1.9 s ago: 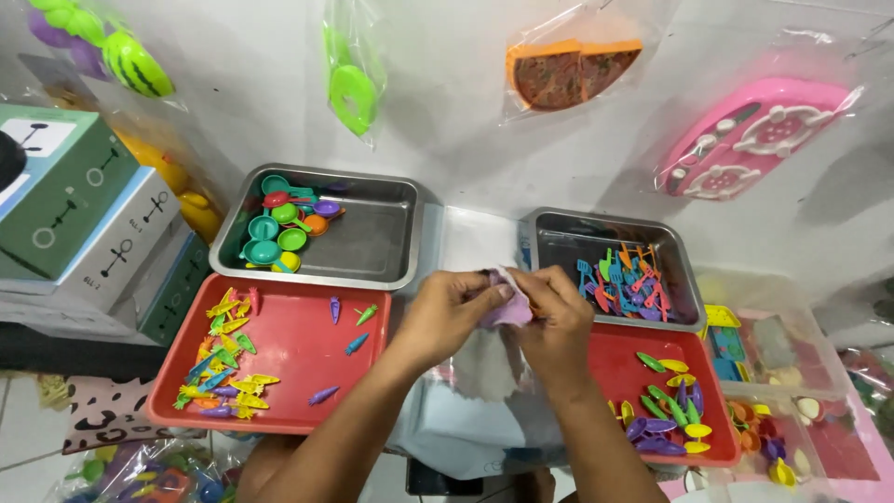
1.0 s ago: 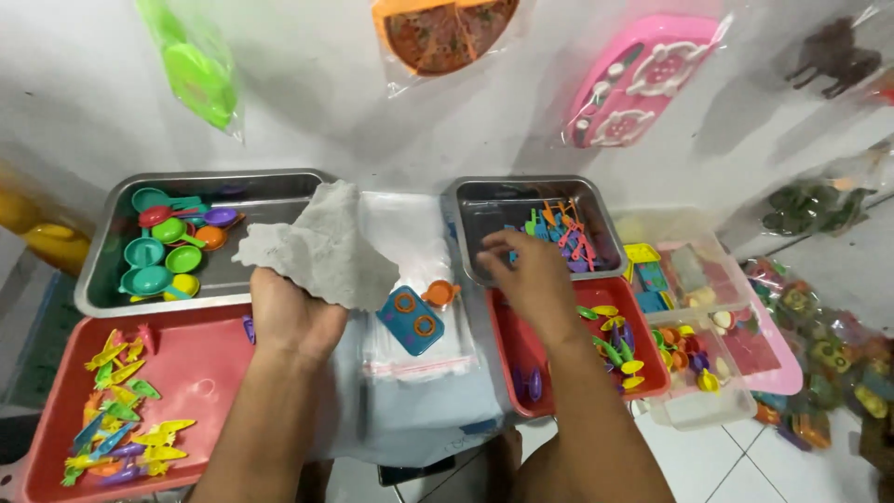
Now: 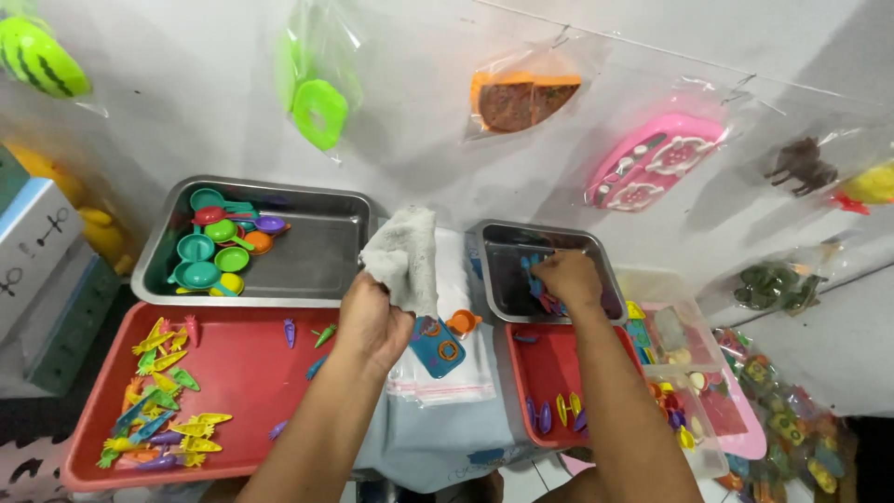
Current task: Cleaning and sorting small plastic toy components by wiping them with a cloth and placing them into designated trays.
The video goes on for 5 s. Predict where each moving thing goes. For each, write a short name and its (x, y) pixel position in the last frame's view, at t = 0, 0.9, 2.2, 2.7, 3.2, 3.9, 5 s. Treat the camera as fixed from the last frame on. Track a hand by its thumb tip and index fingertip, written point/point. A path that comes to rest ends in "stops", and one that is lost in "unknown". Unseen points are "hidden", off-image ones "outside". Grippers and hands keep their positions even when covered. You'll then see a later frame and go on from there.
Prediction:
grey and purple cloth: (404, 256) (418, 270) (416, 277) (458, 269) (485, 278) (460, 284) (474, 248)
blue toy utensil set: (532, 265) (534, 230) (411, 265) (434, 269) (451, 272) (475, 276) hidden
left hand: (386, 254)/(400, 237) (325, 279)/(344, 267) (344, 236)/(381, 232) (414, 264)/(406, 230) (461, 287)/(478, 259) (441, 299)/(434, 245) (407, 294)/(412, 239)
right hand: (534, 270)/(542, 272) (546, 231)/(553, 227) (458, 302)/(451, 276) (513, 275)/(507, 262) (465, 284)/(501, 232) (484, 291)/(465, 269) (495, 259)/(483, 237)

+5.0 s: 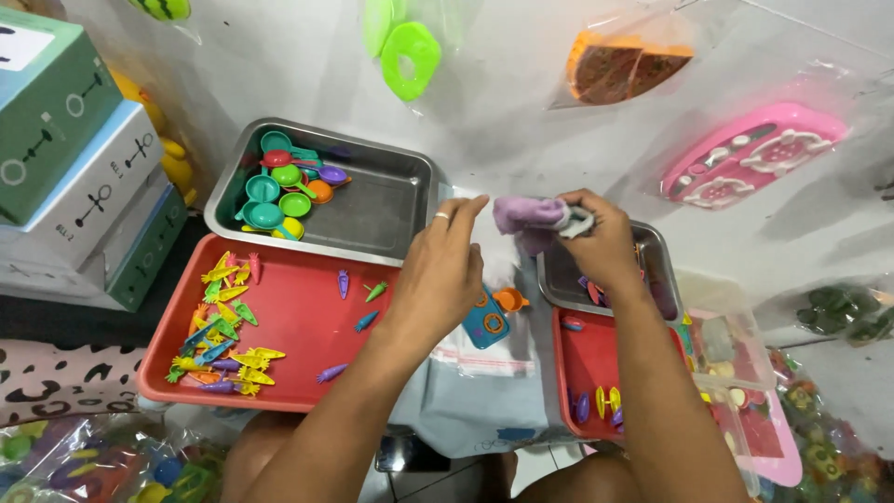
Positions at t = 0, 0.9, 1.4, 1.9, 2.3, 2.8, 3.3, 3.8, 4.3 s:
grey and purple cloth: (536, 219) (520, 259) (525, 274) (528, 256) (521, 276) (530, 287) (530, 280) (529, 262) (535, 268)
blue toy utensil set: hidden hidden hidden (536, 254) hidden hidden hidden (543, 237) (527, 243)
left hand: (471, 255)/(484, 200) (500, 258)/(497, 259) (539, 278)/(526, 251) (511, 233)/(515, 239) (531, 269)/(529, 257) (540, 265)/(524, 281) (524, 255)/(516, 266) (512, 247)/(504, 251) (499, 236)/(496, 239)
right hand: (557, 234)/(548, 209) (532, 279)/(528, 256) (536, 307)/(537, 281) (562, 269)/(566, 240) (531, 278)/(536, 256) (523, 283)/(533, 263) (533, 276)/(538, 254) (537, 273)/(546, 254) (538, 266)/(548, 254)

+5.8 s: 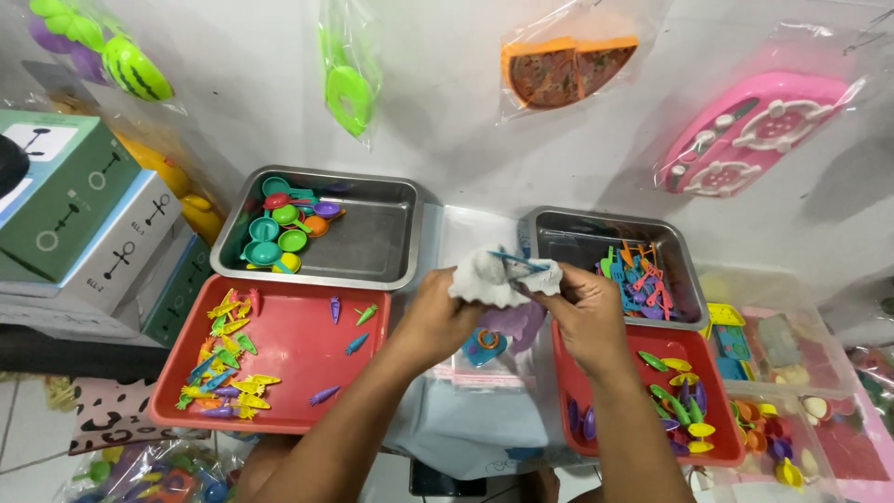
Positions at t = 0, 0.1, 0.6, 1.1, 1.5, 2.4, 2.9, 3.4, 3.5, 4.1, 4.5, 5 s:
grey and purple cloth: (499, 285) (496, 283) (490, 277) (495, 278) (497, 277) (454, 255) (430, 252) (425, 242) (428, 243) (455, 258) (523, 315) (549, 346)
blue toy utensil set: (517, 263) (518, 257) (505, 246) (509, 249) (509, 248) (530, 249) (501, 293) stops
green toy vegetable halves: hidden hidden hidden hidden hidden hidden hidden (665, 355) (665, 355) (659, 370) (667, 348) (544, 319)
left hand: (474, 305)/(483, 298) (468, 310)/(483, 282) (479, 303)/(484, 277) (488, 309)/(491, 293) (486, 311)/(489, 291) (445, 254)/(445, 263) (384, 208)/(423, 203) (388, 231)/(418, 206) (388, 229)/(420, 207) (419, 249)/(455, 228) (508, 308)/(519, 300) (524, 285)/(567, 301)
right hand: (529, 296)/(528, 275) (526, 288)/(531, 263) (509, 297)/(521, 282) (524, 299)/(529, 271) (517, 298)/(527, 263) (556, 259)/(552, 253) (586, 282)/(593, 292) (681, 372)/(681, 367) (687, 387)/(686, 377) (676, 378)/(681, 375) (680, 352)/(689, 347) (558, 320)/(564, 316)

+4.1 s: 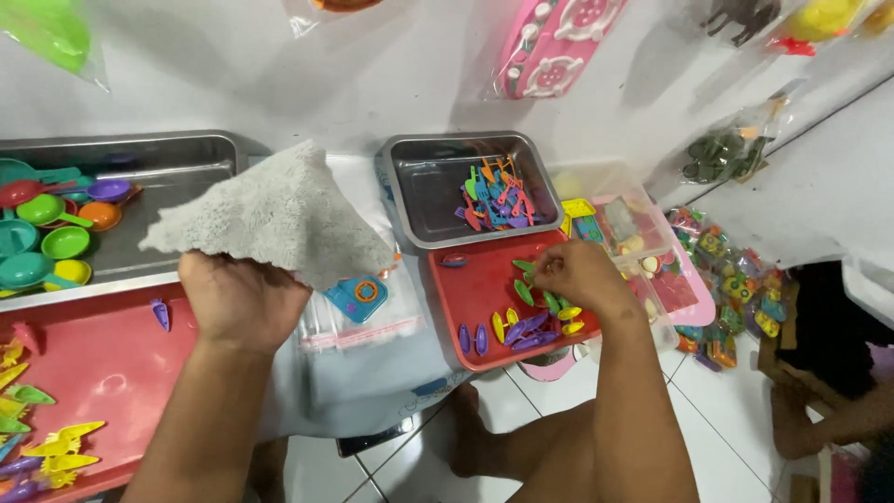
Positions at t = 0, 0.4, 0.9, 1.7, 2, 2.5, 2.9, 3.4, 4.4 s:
grey and purple cloth: (279, 221) (384, 264) (410, 291) (386, 257) (388, 256) (365, 247) (360, 246) (353, 247) (348, 246)
green toy vegetable halves: (524, 281) (525, 259) (398, 265) (357, 232) (358, 236) (331, 224) (344, 229) (351, 225) (349, 223)
left hand: (223, 220)/(269, 184) (365, 261)/(378, 248) (365, 235)/(422, 239) (305, 213)/(348, 216) (317, 266)/(319, 273) (335, 266)/(339, 239) (341, 261)/(345, 246) (323, 265)/(330, 267) (309, 267)/(318, 224)
right hand: (539, 284)/(543, 279) (536, 260)/(543, 254) (413, 262)/(418, 256) (429, 231)/(416, 214) (445, 238)/(424, 207) (395, 245)/(388, 223) (375, 246)/(380, 222) (363, 245)/(355, 246) (361, 235)/(347, 219)

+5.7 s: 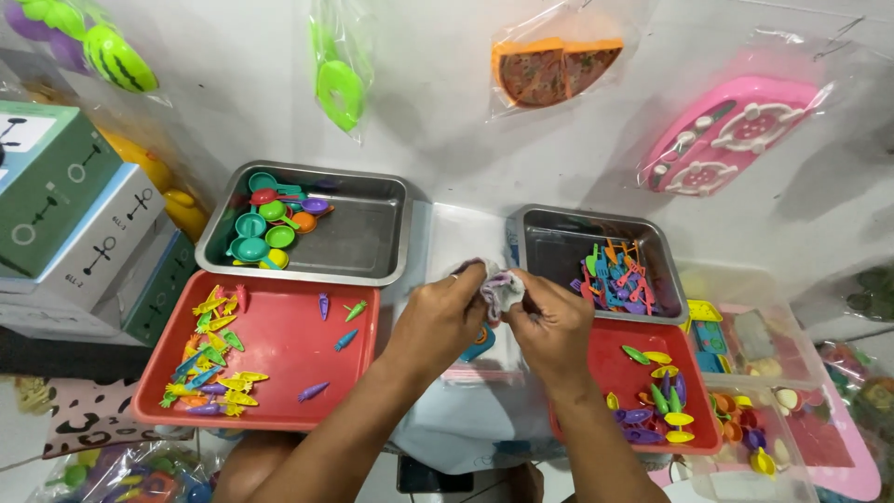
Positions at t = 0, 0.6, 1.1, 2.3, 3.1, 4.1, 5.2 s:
grey and purple cloth: (499, 293) (493, 284) (500, 287) (502, 298) (481, 273) (481, 283) (473, 302)
green toy vegetable halves: hidden (503, 265) (517, 280) hidden (520, 273) (507, 280) (511, 277)
left hand: (477, 293)/(488, 277) (476, 286)/(473, 268) (497, 294)/(497, 275) (483, 290)/(489, 280) (467, 263)/(483, 267) (481, 290)/(478, 284) (492, 315)/(489, 288)
right hand: (518, 297)/(503, 274) (504, 297)/(499, 253) (522, 289)/(513, 272) (511, 295)/(499, 285) (523, 286)/(524, 267) (518, 289)/(514, 269) (510, 305)/(525, 286)

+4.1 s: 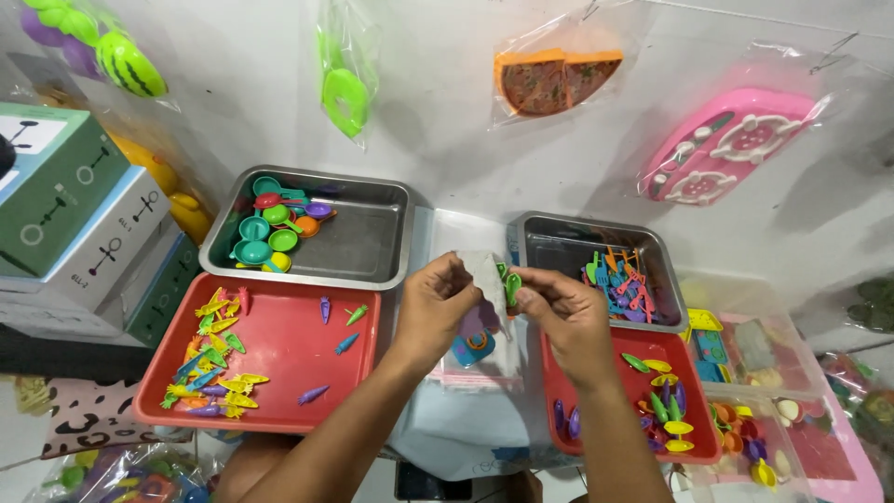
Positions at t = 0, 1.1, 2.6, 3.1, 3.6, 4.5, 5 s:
grey and purple cloth: (483, 286) (475, 306) (535, 274) (541, 275) (520, 275) (547, 258) (503, 309)
green toy vegetable halves: (508, 284) (513, 281) (480, 322) (480, 322) (480, 322) (480, 322) hidden
teal toy frying pan: (253, 251) (253, 251) hidden hidden (469, 272) (468, 260) (469, 278)
left hand: (483, 293)/(480, 288) (494, 319)/(490, 292) (274, 236)/(269, 213) (268, 228)/(257, 210) (492, 283)/(481, 255) (483, 291)/(468, 242) (477, 317)/(465, 251)
right hand: (519, 293)/(515, 273) (511, 308)/(527, 290) (564, 250)/(545, 243) (579, 254)/(560, 243) (497, 277)/(507, 262) (539, 271)/(516, 257) (500, 322)/(507, 280)

